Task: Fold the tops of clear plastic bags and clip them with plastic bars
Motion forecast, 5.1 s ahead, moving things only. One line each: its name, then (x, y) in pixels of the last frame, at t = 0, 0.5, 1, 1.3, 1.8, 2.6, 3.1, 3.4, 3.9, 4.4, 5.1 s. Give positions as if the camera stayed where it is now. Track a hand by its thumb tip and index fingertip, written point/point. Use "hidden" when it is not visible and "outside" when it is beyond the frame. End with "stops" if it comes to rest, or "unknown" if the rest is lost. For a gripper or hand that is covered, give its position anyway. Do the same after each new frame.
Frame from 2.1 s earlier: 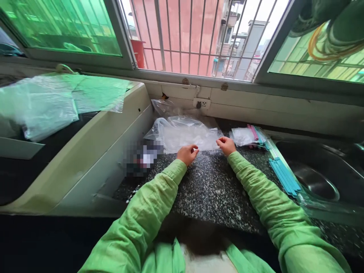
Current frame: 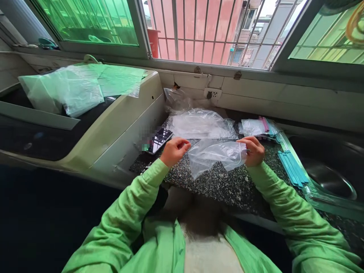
clear plastic bag: (216, 155) (213, 160) (213, 158) (216, 156) (215, 153) (213, 157) (216, 141) (222, 134) (220, 134) (229, 137) (224, 151)
left hand: (190, 146)/(189, 147) (202, 144)/(200, 146) (198, 144)/(196, 148) (193, 140)/(192, 145) (190, 136)/(189, 142) (192, 138)/(191, 143) (194, 140)/(196, 145) (200, 146)/(198, 147) (199, 145)/(198, 150) (200, 148)/(199, 153) (211, 139)/(206, 134)
right hand: (239, 145)/(235, 143) (234, 147)/(231, 146) (232, 145)/(229, 143) (236, 144)/(234, 143) (238, 142)/(237, 142) (200, 140)/(201, 139) (216, 121)/(218, 125) (227, 117)/(229, 120) (231, 118)/(233, 121) (245, 112)/(245, 114) (225, 122)/(228, 126)

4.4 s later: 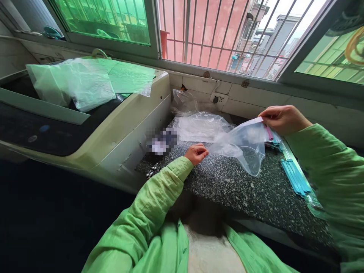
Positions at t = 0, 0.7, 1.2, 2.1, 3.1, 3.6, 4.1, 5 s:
clear plastic bag: (242, 143) (236, 157) (222, 154) (219, 156) (216, 159) (215, 156) (220, 154) (237, 159)
left hand: (210, 152)/(207, 156) (224, 144)/(218, 138) (219, 129)/(214, 135) (209, 138)/(204, 144) (198, 137)/(195, 142) (191, 137)/(189, 137) (206, 157)/(207, 151) (195, 150)/(196, 150)
right hand: (259, 120)/(258, 121) (238, 128)/(240, 132) (243, 156)/(246, 156) (245, 157)/(246, 158) (232, 178)/(232, 172) (232, 170)/(231, 171) (238, 164)/(238, 166) (282, 151)/(280, 154)

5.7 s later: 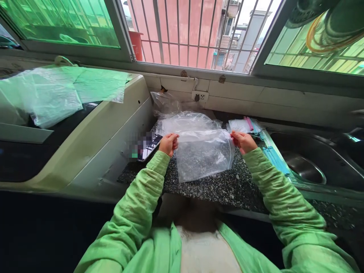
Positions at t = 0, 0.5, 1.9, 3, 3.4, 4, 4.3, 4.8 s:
clear plastic bag: (204, 154) (204, 157) (206, 164) (216, 171) (211, 173) (213, 175) (212, 178) (211, 178)
left hand: (179, 134)/(177, 136) (182, 142)/(181, 141) (182, 150)/(178, 147) (196, 143)/(192, 147) (195, 142)/(191, 147) (195, 145)/(190, 149) (199, 152)/(194, 153) (199, 151)/(194, 153)
right hand: (230, 131)/(231, 138) (230, 162)/(230, 164) (198, 140)/(196, 140) (212, 145)/(213, 145) (204, 147)/(207, 149) (205, 149)/(207, 151) (203, 151)/(205, 153) (202, 150)/(204, 153)

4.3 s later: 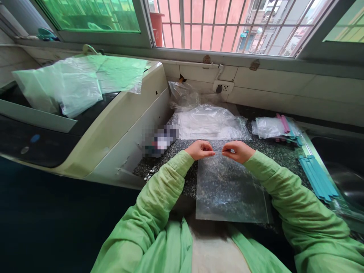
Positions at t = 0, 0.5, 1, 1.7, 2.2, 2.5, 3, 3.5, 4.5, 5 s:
left hand: (217, 154)/(212, 155) (218, 153)/(211, 155) (217, 150)/(209, 152) (217, 159)/(212, 158) (220, 158)/(212, 158) (218, 155)/(211, 156) (219, 157)/(211, 159) (222, 161)/(214, 165) (221, 154)/(214, 160) (219, 172)/(214, 173)
right hand: (222, 153)/(224, 155) (221, 152)/(223, 155) (231, 149)/(233, 151) (226, 155)/(227, 158) (225, 153)/(226, 155) (229, 152)/(230, 153) (238, 145)/(242, 147) (227, 152)/(229, 153) (232, 148)/(236, 149) (225, 150)/(229, 151)

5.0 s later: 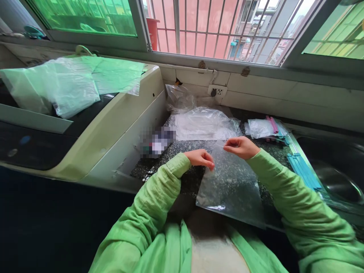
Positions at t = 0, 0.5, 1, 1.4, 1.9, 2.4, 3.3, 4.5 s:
clear plastic bag: (230, 184) (229, 186) (226, 190) (224, 188) (223, 190) (222, 191) (226, 183) (219, 183)
left hand: (217, 170)/(212, 171) (217, 155)/(211, 158) (216, 150)/(210, 152) (214, 149)/(209, 151) (217, 152)/(210, 152) (216, 152)/(210, 153) (215, 149)/(207, 150) (215, 150)/(207, 150)
right hand: (222, 149)/(225, 150) (219, 151)/(221, 154) stops

